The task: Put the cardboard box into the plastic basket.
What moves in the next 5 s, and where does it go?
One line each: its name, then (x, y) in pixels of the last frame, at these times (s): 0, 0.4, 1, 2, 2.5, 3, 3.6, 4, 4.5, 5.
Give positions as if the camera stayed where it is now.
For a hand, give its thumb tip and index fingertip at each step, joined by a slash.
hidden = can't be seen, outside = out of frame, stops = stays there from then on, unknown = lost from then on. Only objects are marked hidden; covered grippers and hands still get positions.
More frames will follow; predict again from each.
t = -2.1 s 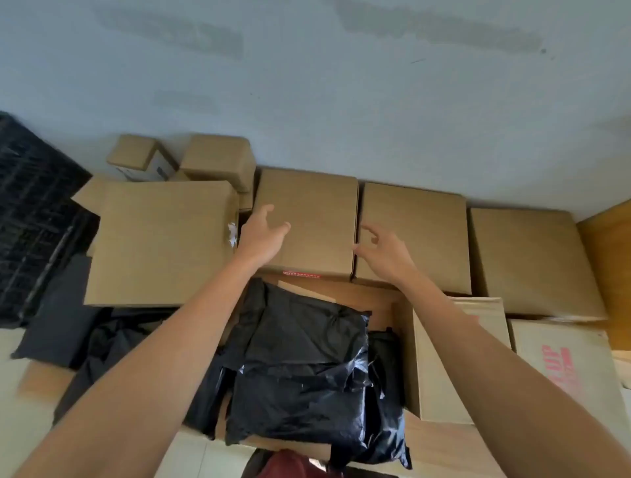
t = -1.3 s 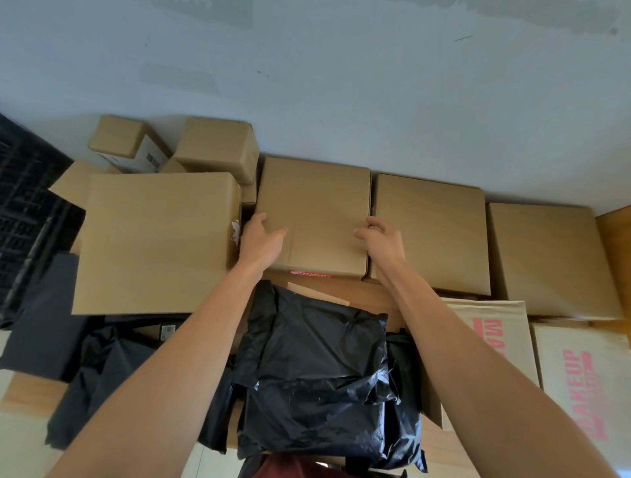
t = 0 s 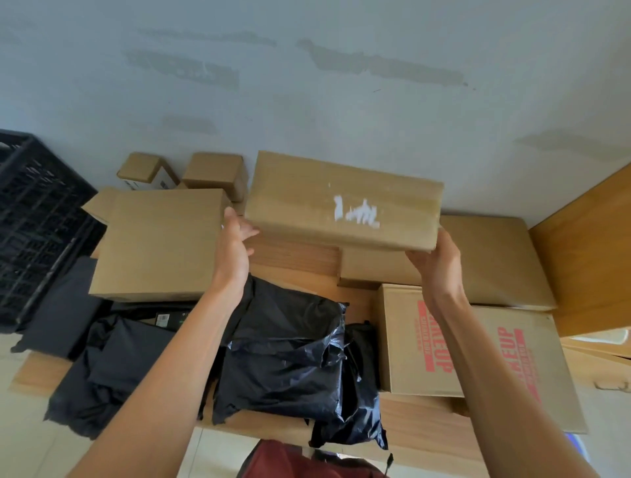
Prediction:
square cardboard box with white label and red sticker: (343, 201) (348, 239) (347, 247) (364, 201) (357, 203) (354, 205) (340, 208) (285, 213) (106, 227) outside
left hand: (226, 210)/(253, 214) (261, 214)/(284, 232) (270, 246)/(276, 231) (319, 267)/(277, 229) (232, 207)/(225, 200) (324, 267)/(282, 234) (267, 247)/(248, 224) (214, 262)/(195, 237) (37, 289)/(13, 259) outside
right hand: (425, 231)/(404, 224) (431, 230)/(414, 232) (439, 239)/(433, 228) (436, 260)/(463, 254) (428, 274)/(438, 247) (347, 301)/(373, 257) (424, 268)/(421, 236) (369, 267)/(377, 232) (211, 267)/(231, 225) outside

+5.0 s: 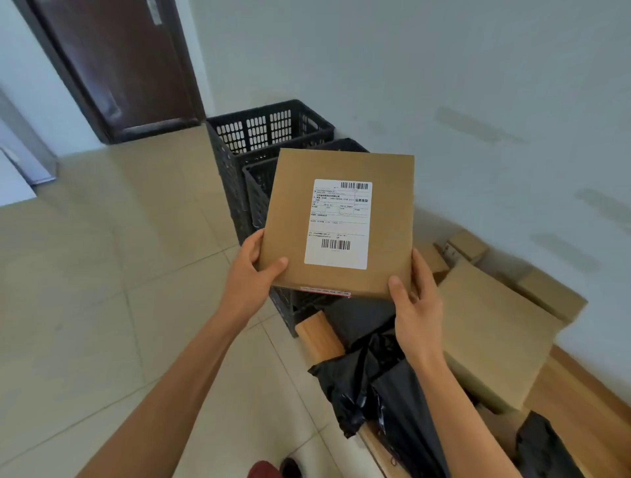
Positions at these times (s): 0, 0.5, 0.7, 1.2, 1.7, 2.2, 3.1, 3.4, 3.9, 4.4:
square cardboard box with white label and red sticker: (339, 223) (249, 194) (242, 178) (259, 163) (296, 170) (322, 191) (329, 215) (330, 222) (335, 218) (340, 217)
left hand: (285, 258)/(267, 228) (200, 232)/(173, 204) (200, 206)/(179, 175) (212, 170)/(200, 146) (243, 150)/(245, 131) (280, 160)/(287, 149) (303, 195)/(309, 185) (301, 206)/(308, 195) (306, 199)/(313, 190) (308, 199)/(318, 191)
right hand: (394, 279)/(413, 251) (290, 225)/(300, 199) (283, 202)/(294, 182) (281, 178)/(294, 164) (286, 171)/(306, 167) (311, 191)/(330, 193) (315, 203)/(337, 208) (315, 216)/(341, 220) (318, 213)/(343, 218) (323, 216)/(346, 222)

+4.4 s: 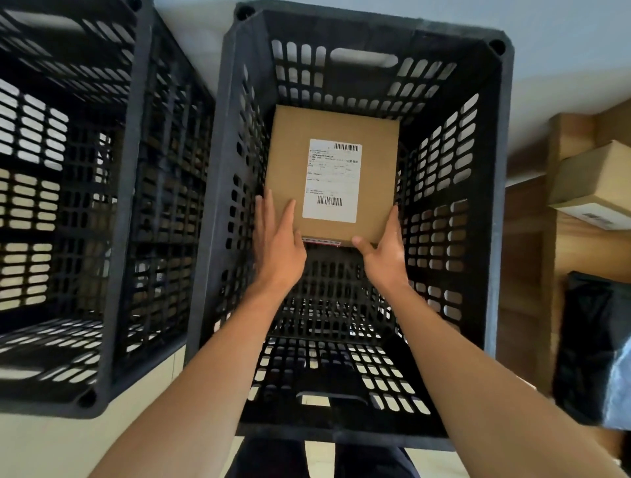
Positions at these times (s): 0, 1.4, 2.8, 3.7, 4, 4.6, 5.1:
left hand: (296, 231)/(288, 196) (323, 233)/(323, 212) outside outside outside outside outside
right hand: (356, 237)/(396, 207) (386, 250)/(394, 218) outside outside outside outside outside

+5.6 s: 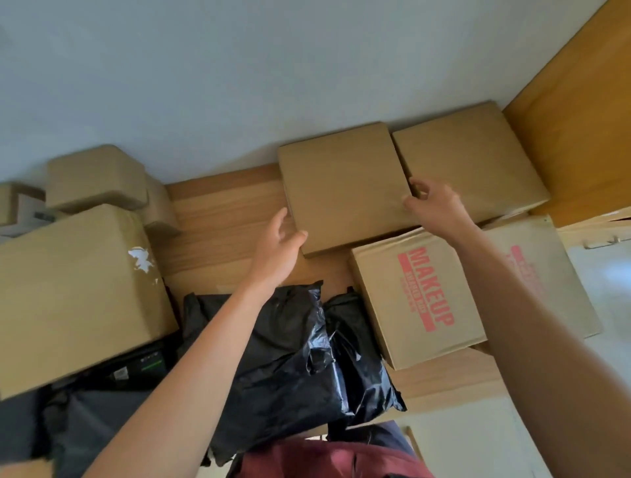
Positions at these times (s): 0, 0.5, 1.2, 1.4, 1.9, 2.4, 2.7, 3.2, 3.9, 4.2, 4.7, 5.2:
square cardboard box with white shipping label: (345, 187) (345, 186) (295, 175) (284, 176) (251, 191) (235, 196) (232, 221) (228, 206) (190, 185) (178, 206) (212, 182) (179, 196)
left hand: (306, 228)/(285, 204) (315, 218)/(298, 204) (251, 235)/(231, 214) (225, 236)/(204, 220) (154, 266)/(143, 230) (78, 263)/(116, 247) (39, 262)/(133, 258) (116, 296)/(134, 256) (161, 289)/(129, 257) (33, 335)/(77, 254) outside/(20, 251) (112, 331)/(64, 281)
right hand: (405, 196)/(409, 180) (391, 194)/(405, 172) (368, 211)/(382, 168) (362, 221)/(390, 163) (320, 228)/(331, 191) (298, 188)/(317, 186) (313, 233)/(303, 199) (307, 232)/(303, 211) (209, 313)/(297, 246) (291, 260)/(318, 227) (273, 293)/(282, 257) (188, 340)/(263, 286)

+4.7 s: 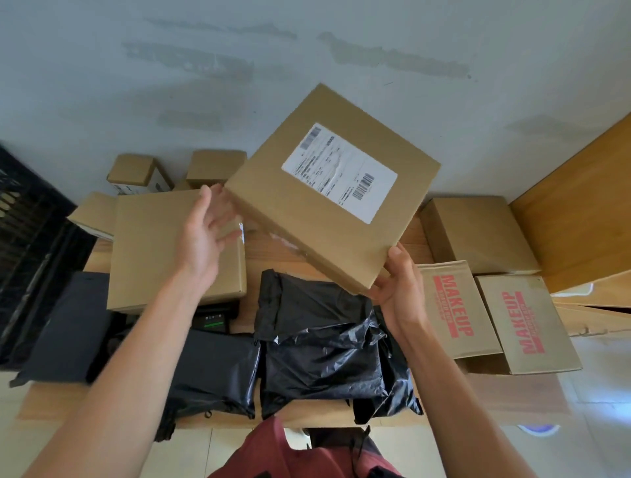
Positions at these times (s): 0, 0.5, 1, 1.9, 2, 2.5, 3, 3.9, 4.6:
square cardboard box with white shipping label: (335, 185) (321, 186) (291, 175) (86, 246) (9, 268) outside outside outside outside
left hand: (208, 186)/(225, 187) (284, 244)/(250, 211) (232, 233)/(205, 196) (24, 346)/outside outside outside outside outside outside
right hand: (386, 248)/(377, 240) (331, 262)/(366, 252) (354, 243)/(376, 213) (183, 293)/(192, 236) (117, 307)/(124, 247) outside outside outside outside

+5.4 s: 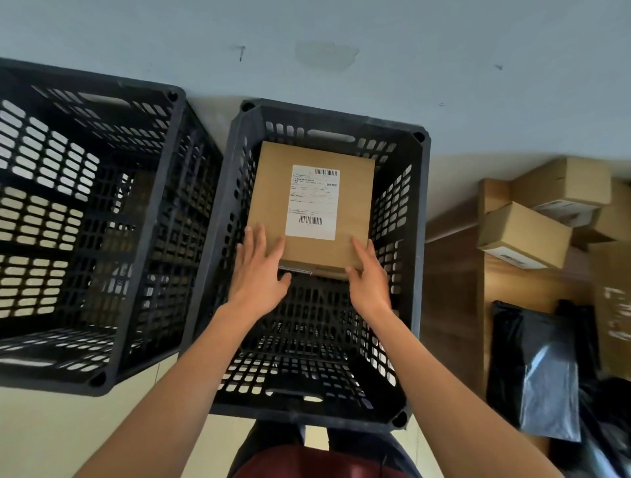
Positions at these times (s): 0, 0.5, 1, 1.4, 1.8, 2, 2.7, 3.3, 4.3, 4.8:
left hand: (287, 271)/(277, 229) (279, 282)/(286, 235) (278, 272)/(285, 237) (302, 273)/(304, 243) (445, 311)/(453, 280) (604, 396)/(611, 360) outside outside outside outside
right hand: (349, 269)/(354, 237) (330, 278)/(335, 248) (337, 283)/(334, 248) (360, 291)/(368, 264) (516, 368)/(523, 337) outside outside outside outside outside

